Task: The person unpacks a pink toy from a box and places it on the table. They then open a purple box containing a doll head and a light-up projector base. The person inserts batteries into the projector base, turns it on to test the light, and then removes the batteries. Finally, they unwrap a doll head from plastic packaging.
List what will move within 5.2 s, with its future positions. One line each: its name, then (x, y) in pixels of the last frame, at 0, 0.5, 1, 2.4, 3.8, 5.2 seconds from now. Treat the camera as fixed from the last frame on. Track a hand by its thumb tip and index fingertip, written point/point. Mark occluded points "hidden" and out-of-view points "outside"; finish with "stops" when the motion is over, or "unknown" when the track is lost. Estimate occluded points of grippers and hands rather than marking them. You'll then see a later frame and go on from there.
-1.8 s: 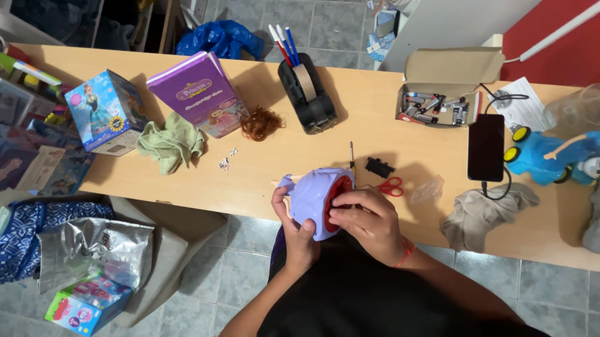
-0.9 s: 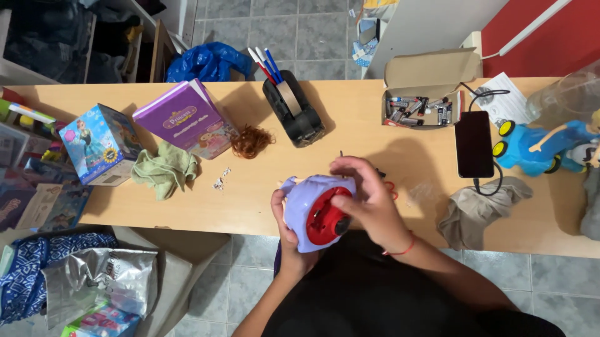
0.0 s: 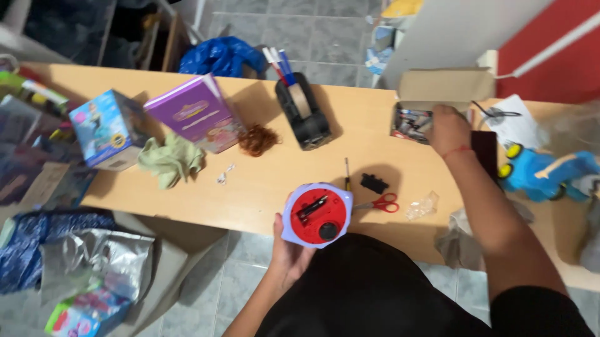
purple doll-dress light-up base with red underside: (318, 215) (318, 212) (307, 209) (316, 218) (316, 227) (309, 227)
black AA battery: hidden (436, 128) (320, 209) (311, 210) (323, 219) (334, 232)
left hand: (277, 217)/(299, 195) (280, 214)/(299, 195) (284, 225)/(273, 202) (275, 219)/(292, 194) (279, 235)/(291, 204) (277, 220)/(309, 212)
right hand: (430, 129)/(436, 115) (435, 127)/(437, 119) (334, 221)/(323, 210) (322, 200)/(321, 183) (312, 225)/(314, 193) (331, 233)/(330, 223)

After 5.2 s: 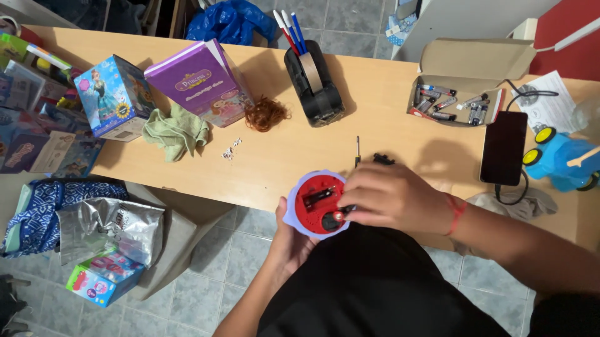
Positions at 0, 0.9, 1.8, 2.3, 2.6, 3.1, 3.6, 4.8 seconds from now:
purple doll-dress light-up base with red underside: (318, 204) (342, 231) (333, 231) (340, 223) (341, 225) (347, 230) (347, 231) (362, 238)
black AA battery: (344, 213) (340, 218) (349, 221) (353, 223) (339, 220) (353, 228) (352, 230) (359, 241)
left hand: (284, 196)/(318, 189) (313, 191)/(345, 209) (315, 195)/(347, 213) (309, 194)/(346, 204) (312, 198)/(341, 195) (313, 204)/(338, 199) (319, 207)/(344, 206) (333, 211)/(349, 202)
right hand: (341, 213)/(340, 202) (328, 222)/(326, 209) (337, 236)/(333, 228) (361, 234)/(362, 228) (359, 237)/(353, 232) (373, 236)/(362, 235) (370, 242)/(360, 238) (365, 245)/(333, 186)

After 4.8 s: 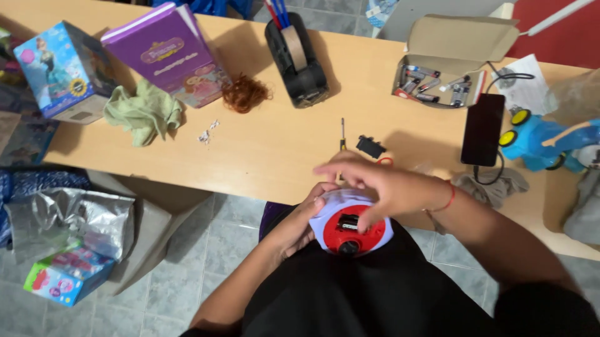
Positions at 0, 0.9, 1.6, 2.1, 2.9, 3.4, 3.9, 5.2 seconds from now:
purple doll-dress light-up base with red underside: (351, 223) (335, 197) (328, 203) (325, 200) (331, 200) (289, 173) (272, 142) (272, 142)
black AA battery: (349, 226) (331, 196) (331, 196) (331, 196) (331, 196) hidden hidden hidden
grey and black AA battery: hidden (425, 78) (327, 186) (326, 185) (331, 192) hidden hidden hidden
left hand: (320, 196)/(335, 187) (298, 181)/(319, 178) (301, 174)/(336, 184) (299, 178)/(334, 185) (289, 187)/(306, 175) (310, 192)/(269, 160) (304, 176)/(274, 159) (260, 171)/(254, 160)
right hand: (357, 230)/(321, 170) (422, 88)/(425, 75) (329, 188)/(330, 187) (338, 194)/(330, 185) (356, 191)/(339, 154) (366, 173)/(356, 146) (366, 179)/(357, 169) (348, 183)/(344, 176)

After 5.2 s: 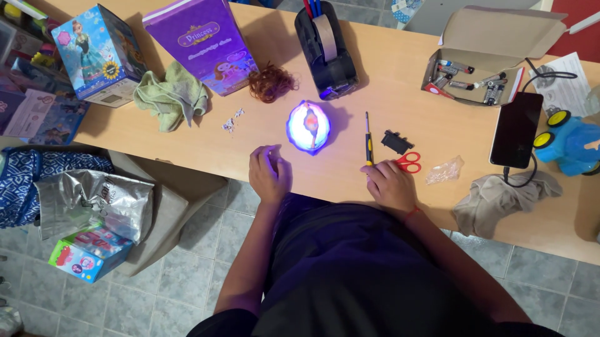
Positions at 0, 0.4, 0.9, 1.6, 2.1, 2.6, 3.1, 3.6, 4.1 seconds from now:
purple doll-dress light-up base with red underside: (308, 126) (308, 126) (308, 126) (308, 126) (308, 126) (313, 86) (331, 94) (361, 130) (360, 118)
black tape dispenser with pens: (325, 51) (325, 51) (325, 51) (325, 51) (338, 47) stops
yellow and black screwdriver: (368, 141) (368, 141) (368, 141) (368, 141) (368, 141) (357, 135) (373, 153) (377, 151) (409, 150)
left hand: (280, 160)/(275, 148) (272, 156)/(273, 148) (276, 162)/(274, 148) (277, 162)/(273, 148) (278, 159)/(271, 147) (304, 106)/(296, 103) (309, 123)/(303, 117) (348, 166)/(349, 157) (294, 150)/(295, 141)
right hand: (367, 176)/(363, 169) (368, 176)/(364, 170) (367, 176)/(364, 170) (345, 124)/(355, 103) (359, 85)/(366, 62) (353, 158)/(351, 147) (376, 169)/(372, 163) (379, 168)/(377, 160) (403, 165)/(401, 151)

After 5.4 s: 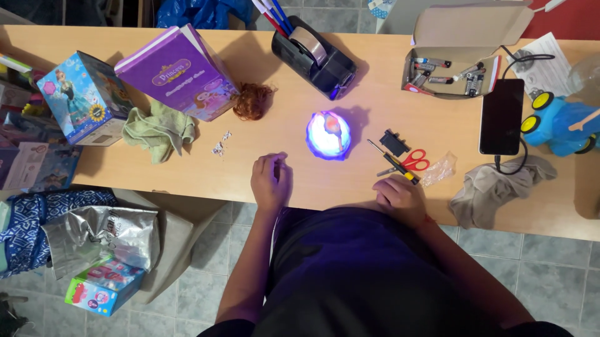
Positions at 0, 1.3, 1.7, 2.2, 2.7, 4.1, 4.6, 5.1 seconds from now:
purple doll-dress light-up base with red underside: (328, 135) (328, 135) (328, 135) (328, 135) (328, 135) (306, 152) (317, 160) (324, 171)
left hand: (283, 165)/(284, 159) (284, 166)/(283, 162) (283, 165)/(284, 160) (283, 165)/(283, 161) (295, 155)/(277, 139) (290, 121)/(288, 117) (295, 127)/(294, 126) (292, 135)/(293, 138)
right hand: (377, 188)/(376, 189) (380, 188)/(375, 188) (380, 188)/(376, 189) (380, 187)/(375, 189) (378, 185)/(375, 187) (334, 150)/(328, 139) (346, 148)/(325, 139) (349, 162)/(336, 150)

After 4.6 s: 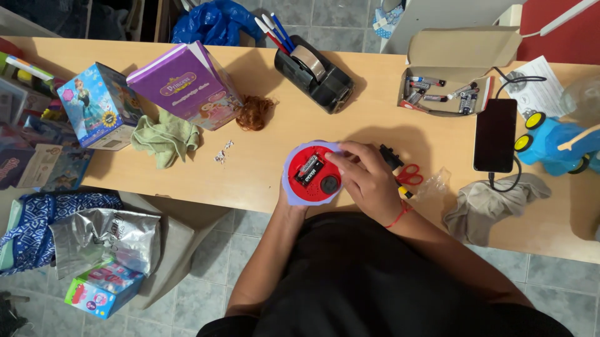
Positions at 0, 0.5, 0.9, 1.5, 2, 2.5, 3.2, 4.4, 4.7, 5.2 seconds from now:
purple doll-dress light-up base with red underside: (313, 173) (318, 181) (320, 180) (321, 179) (321, 221) (327, 212) (333, 206) (319, 190) (318, 184) (316, 191)
black AA battery: (311, 174) (311, 174) (311, 174) (311, 174) (311, 174) (311, 174) (311, 174) (340, 203) (347, 187) (449, 102)
grey and black AA battery: (307, 168) (307, 168) (337, 190) (340, 177) (346, 194) (351, 208) hidden hidden hidden hidden
left hand: (298, 140)/(298, 140) (296, 148)/(296, 151) (289, 152)/(288, 153) (295, 152)/(295, 155) (313, 183)/(320, 188) (322, 180)/(333, 187) (319, 179)/(334, 167) (281, 170)/(289, 158) (284, 168)/(292, 158) (287, 174)/(295, 167)
right hand: (345, 163)/(325, 153) (347, 176)/(335, 164) (342, 177)/(340, 165) (333, 188)/(330, 182) (320, 224)/(320, 213) (341, 208)/(348, 202) (468, 110)/(462, 112) (340, 187)/(348, 185) (344, 180)/(355, 173) (447, 105)/(448, 99)

